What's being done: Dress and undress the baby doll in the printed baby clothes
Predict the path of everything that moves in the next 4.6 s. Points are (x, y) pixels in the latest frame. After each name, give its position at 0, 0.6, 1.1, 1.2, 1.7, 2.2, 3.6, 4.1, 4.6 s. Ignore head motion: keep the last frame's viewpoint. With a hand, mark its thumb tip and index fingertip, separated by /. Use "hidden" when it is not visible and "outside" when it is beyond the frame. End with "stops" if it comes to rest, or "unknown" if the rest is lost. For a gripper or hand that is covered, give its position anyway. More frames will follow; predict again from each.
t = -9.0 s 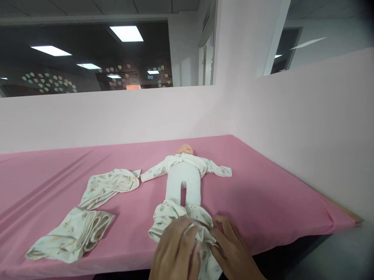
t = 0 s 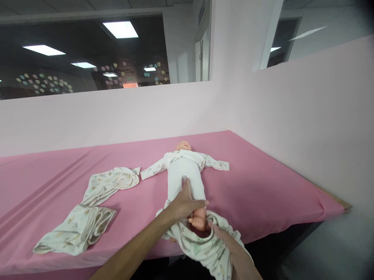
white printed baby pants: (203, 240) (198, 221) (195, 221) (194, 220) (198, 219) (197, 216) (190, 210) (189, 203) (188, 211)
left hand: (209, 204)/(188, 182) (219, 238)/(209, 203) (206, 234)/(213, 220) (204, 231)/(214, 221) (204, 209)/(208, 214) (203, 206)/(207, 208) (166, 219)/(173, 207) (172, 215)/(175, 205) (176, 215)/(177, 210)
right hand: (211, 221)/(200, 219) (215, 205)/(200, 203) (214, 204)/(198, 210) (214, 202)/(198, 208) (207, 209)/(207, 205) (216, 225)/(209, 217) (215, 210)/(212, 184) (214, 205)/(206, 193) (180, 186)/(181, 190)

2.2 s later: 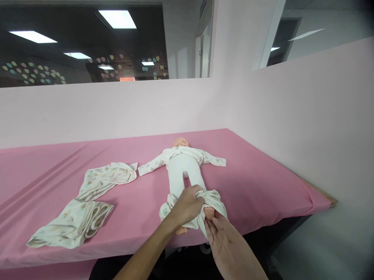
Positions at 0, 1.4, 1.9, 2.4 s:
white printed baby pants: (195, 210) (188, 204) (187, 198) (186, 205)
left hand: (201, 200)/(205, 202) (164, 213)/(171, 202) (170, 208)/(173, 199) (175, 209)/(175, 204)
right hand: (214, 218)/(207, 210) (212, 204)/(210, 179) (211, 199)/(204, 188) (179, 181)/(179, 185)

